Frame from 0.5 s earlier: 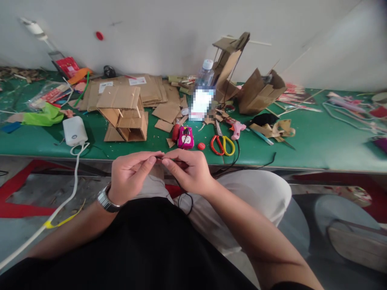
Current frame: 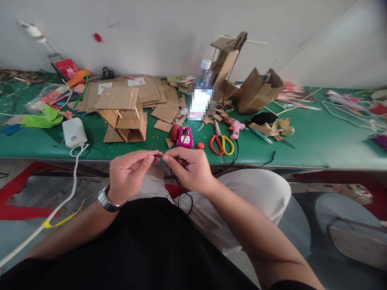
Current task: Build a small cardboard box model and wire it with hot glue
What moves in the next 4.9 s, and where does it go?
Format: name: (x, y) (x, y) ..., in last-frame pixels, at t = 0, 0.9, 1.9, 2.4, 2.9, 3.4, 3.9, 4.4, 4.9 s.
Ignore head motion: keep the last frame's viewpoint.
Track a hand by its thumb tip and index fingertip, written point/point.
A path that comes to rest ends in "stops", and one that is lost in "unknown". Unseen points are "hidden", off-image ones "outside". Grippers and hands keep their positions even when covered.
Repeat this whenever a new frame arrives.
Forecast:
thin black string: (160, 156) (166, 133) (205, 123) (190, 141) (154, 164) (158, 163) (153, 157) (155, 158) (168, 149)
left hand: (153, 156)/(159, 152) (108, 138)/(108, 140) (78, 136)/(72, 150) (115, 147)/(118, 149) (136, 144)/(138, 152) (137, 145)/(139, 147) (148, 159)/(150, 161) (149, 158)/(151, 161) (125, 142)/(116, 138)
right hand: (164, 158)/(160, 160) (215, 121)/(213, 133) outside/(358, 120) (349, 94)/(344, 101) (252, 97)/(249, 111) (188, 124)/(197, 127) (150, 159)/(150, 155) (155, 159)/(156, 160) (168, 131)/(172, 135)

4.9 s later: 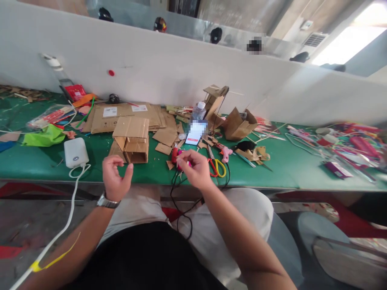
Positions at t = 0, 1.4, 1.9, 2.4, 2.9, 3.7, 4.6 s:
small cardboard box model: (131, 139) (141, 146) (146, 147) (146, 147) (136, 149) (117, 151) (139, 151)
thin black string: (175, 173) (159, 152) (162, 149) (164, 147) (167, 145) (148, 153) hidden
red-handled awl: (175, 154) (175, 154) (175, 154) (175, 154) (175, 154) (175, 156) (186, 132)
left hand: (133, 165)/(124, 161) (137, 162)/(133, 154) (145, 166)/(137, 155) (144, 165)/(136, 154) (132, 164)/(127, 155) (118, 168)/(114, 165) (145, 165)/(133, 147)
right hand: (177, 158)/(178, 161) (163, 152)/(163, 153) (158, 153)/(156, 154) (152, 157)/(151, 154) (178, 133)/(171, 126) (170, 151)/(175, 145) (182, 128)/(176, 123)

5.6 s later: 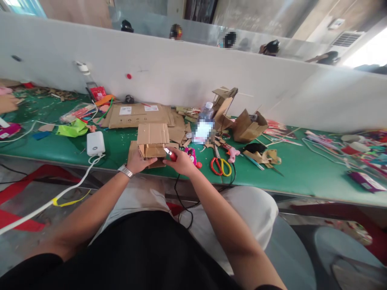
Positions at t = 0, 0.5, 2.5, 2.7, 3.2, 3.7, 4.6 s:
thin black string: hidden hidden (191, 111) (198, 102) (187, 123) (173, 143) (163, 165)
red-handled awl: (172, 155) (178, 151) (213, 82) (226, 67) (204, 96) (187, 128) (175, 151)
right hand: (164, 161)/(164, 148) (162, 155)/(166, 151) (207, 69)/(203, 74) (219, 55)/(220, 54) (198, 96)/(200, 90) (178, 129)/(177, 125) (174, 153)/(177, 149)

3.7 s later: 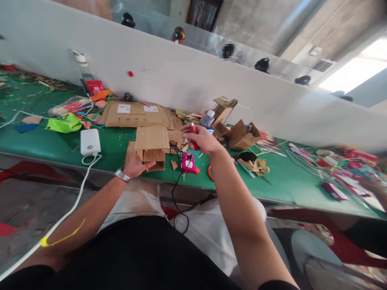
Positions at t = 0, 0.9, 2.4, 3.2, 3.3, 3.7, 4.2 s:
thin black string: (175, 147) (165, 172) stops
red-handled awl: (194, 137) (185, 161) (169, 157) (167, 155) (167, 155) stops
right hand: (182, 135)/(181, 130) (180, 161)/(183, 157) (164, 156)/(164, 153) (160, 157)/(161, 151) (161, 156)/(162, 150) stops

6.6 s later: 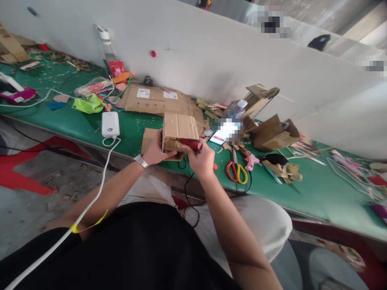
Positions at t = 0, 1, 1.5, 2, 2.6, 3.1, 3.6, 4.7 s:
right hand: (183, 143)/(191, 150) (184, 146)/(189, 143) (190, 146)/(194, 140) (189, 144)/(192, 141) (184, 143)/(185, 140) (182, 144)/(182, 140) (182, 145)/(182, 140) (176, 139)/(180, 138)

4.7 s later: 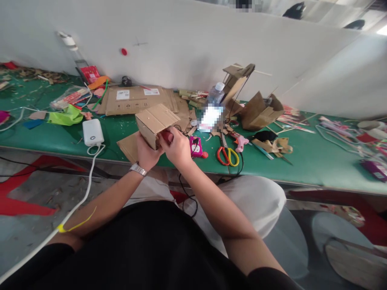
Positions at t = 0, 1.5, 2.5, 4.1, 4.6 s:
red-handled awl: (167, 137) (219, 125) (173, 138) (165, 137) (167, 137)
right hand: (158, 134)/(162, 132) (210, 121)/(212, 120) (164, 139)/(167, 132) (157, 137)/(160, 132) (160, 137)/(164, 132)

